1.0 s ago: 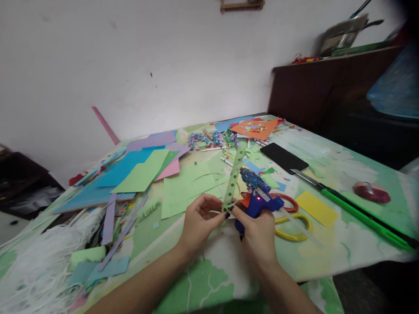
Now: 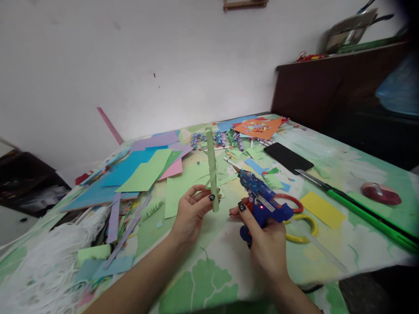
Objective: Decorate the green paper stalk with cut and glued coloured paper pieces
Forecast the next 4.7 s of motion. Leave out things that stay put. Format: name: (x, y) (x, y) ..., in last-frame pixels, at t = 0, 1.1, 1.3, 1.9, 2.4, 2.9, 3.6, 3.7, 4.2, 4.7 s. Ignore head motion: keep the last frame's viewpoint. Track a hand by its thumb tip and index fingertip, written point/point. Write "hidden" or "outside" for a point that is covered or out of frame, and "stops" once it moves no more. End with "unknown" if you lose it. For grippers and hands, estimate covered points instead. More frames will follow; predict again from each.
blue hot glue gun: (264, 201) (255, 223) (255, 223) (255, 224) (257, 227) (258, 228) (280, 229) (276, 229) (257, 227) (258, 228)
right hand: (241, 205)/(240, 205) (235, 234)/(244, 253) (236, 233)/(241, 248) (237, 233)/(244, 252) (238, 236)/(243, 243) (238, 237)/(245, 252) (253, 230)/(258, 249) (250, 232)/(256, 250) (241, 233)/(241, 232) (241, 235)/(244, 250)

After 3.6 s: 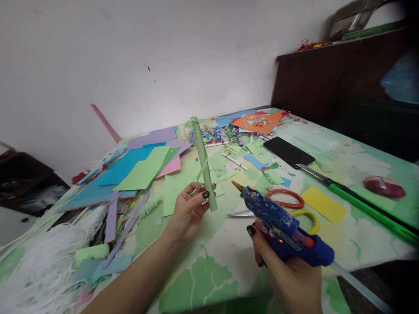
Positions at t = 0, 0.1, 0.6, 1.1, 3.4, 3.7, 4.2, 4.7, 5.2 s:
blue hot glue gun: (282, 227) (277, 227) (258, 226) (259, 227) (411, 183) stops
left hand: (210, 193)/(201, 191) (210, 193)/(201, 190) (211, 195)/(201, 193) (210, 195)/(200, 192) (208, 193)/(201, 188) (207, 193)/(201, 192) (214, 198)/(207, 196) (216, 200)/(207, 196) (217, 201)/(208, 196)
right hand: (252, 227)/(258, 246) (250, 230)/(256, 247) (240, 230)/(241, 229) (240, 233)/(244, 248) (265, 182)/(264, 182) (214, 188)/(215, 186) (220, 195)/(220, 191) (222, 196)/(222, 194) (222, 199)/(223, 194)

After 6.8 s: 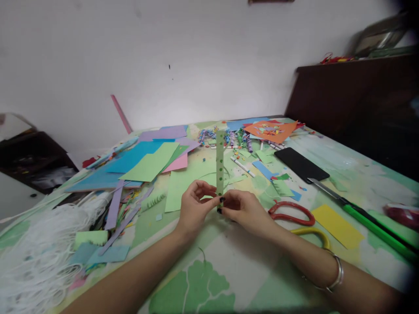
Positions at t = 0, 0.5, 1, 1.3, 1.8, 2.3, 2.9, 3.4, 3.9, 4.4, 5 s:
green rolled paper stalk: (220, 171) (220, 169) (224, 169) (227, 165) (218, 168) (221, 170) (223, 171) (230, 173) (220, 179) stops
left hand: (222, 197)/(211, 190) (216, 189)/(209, 183) (206, 185)/(202, 182) (211, 189)/(213, 187) (218, 194)/(218, 192) (222, 196)/(218, 193) (223, 196)/(219, 194) (212, 187)/(208, 194) (221, 202)/(217, 209) (204, 211)/(202, 220) (175, 179)/(179, 169)
right hand: (223, 211)/(223, 209) (224, 208)/(224, 207) (225, 206)/(228, 204) (224, 204)/(229, 200) (221, 209)/(224, 204) (222, 212)/(224, 208) (222, 212)/(222, 210) (233, 191)/(234, 191) (236, 193)/(237, 189) (259, 190)/(253, 179) (285, 185)/(277, 193)

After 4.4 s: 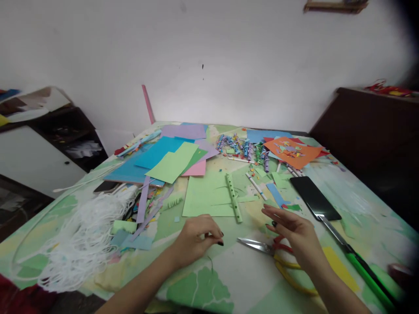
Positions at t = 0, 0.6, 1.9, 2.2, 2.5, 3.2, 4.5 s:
green rolled paper stalk: (234, 197) (234, 197) (234, 197) (237, 203) (208, 195) (183, 203) (183, 203)
orange and blue sheets with paper scraps: (293, 152) (293, 152) hidden (304, 153) (297, 161) (242, 206) (223, 203)
left hand: (222, 235)/(220, 242) (195, 188)/(199, 179) (219, 174)/(217, 166) (243, 193)/(238, 183) (216, 180)/(212, 175) (194, 154)/(196, 153) (212, 146)/(211, 143)
right hand: (272, 225)/(268, 211) (299, 232)/(288, 231) unknown

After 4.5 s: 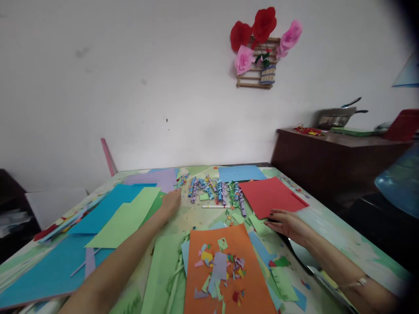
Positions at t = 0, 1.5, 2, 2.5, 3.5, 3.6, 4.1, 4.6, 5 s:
green rolled paper stalk: (175, 283) (175, 283) (175, 283) (175, 283) (175, 283) (175, 283) outside outside outside
red paper sheets: (272, 196) hidden (266, 195) (285, 172) (176, 196) (175, 205) stops
left hand: (182, 196)/(180, 192) (155, 269)/(148, 247) (152, 274)/(145, 256) (153, 274)/(147, 257) (146, 274)/(140, 260) (147, 276)/(141, 261) (165, 281)/(158, 257) (181, 284)/(175, 258) (176, 280)/(170, 253)

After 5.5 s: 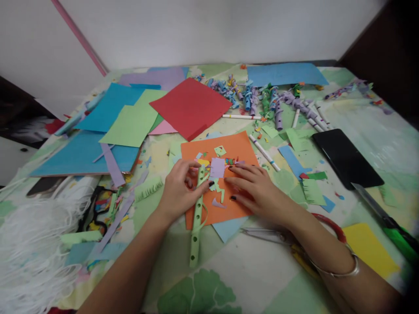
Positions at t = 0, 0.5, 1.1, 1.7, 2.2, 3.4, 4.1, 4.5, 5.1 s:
green rolled paper stalk: (198, 214) (197, 224) (197, 224) (197, 224) (198, 221) (243, 221) (246, 225) (239, 225) (237, 228)
tiny coloured paper piece: hidden hidden hidden (249, 182) (261, 177) (273, 171) (272, 172) (278, 170) (267, 170)
left hand: (209, 181)/(202, 169) (201, 155)/(215, 152) (212, 144)/(213, 146) (242, 178)/(234, 174) (201, 200)/(195, 205) (258, 209)/(251, 191) (253, 208)/(259, 180) (245, 204)/(254, 179) (249, 203)/(242, 168)
right hand: (236, 191)/(226, 181) (244, 179)/(236, 172) (258, 172)/(250, 167) (261, 185)/(254, 183) (268, 178)/(265, 182) (277, 180)/(282, 180) (275, 180)/(280, 181) (284, 172)/(278, 175) (275, 179)/(276, 177)

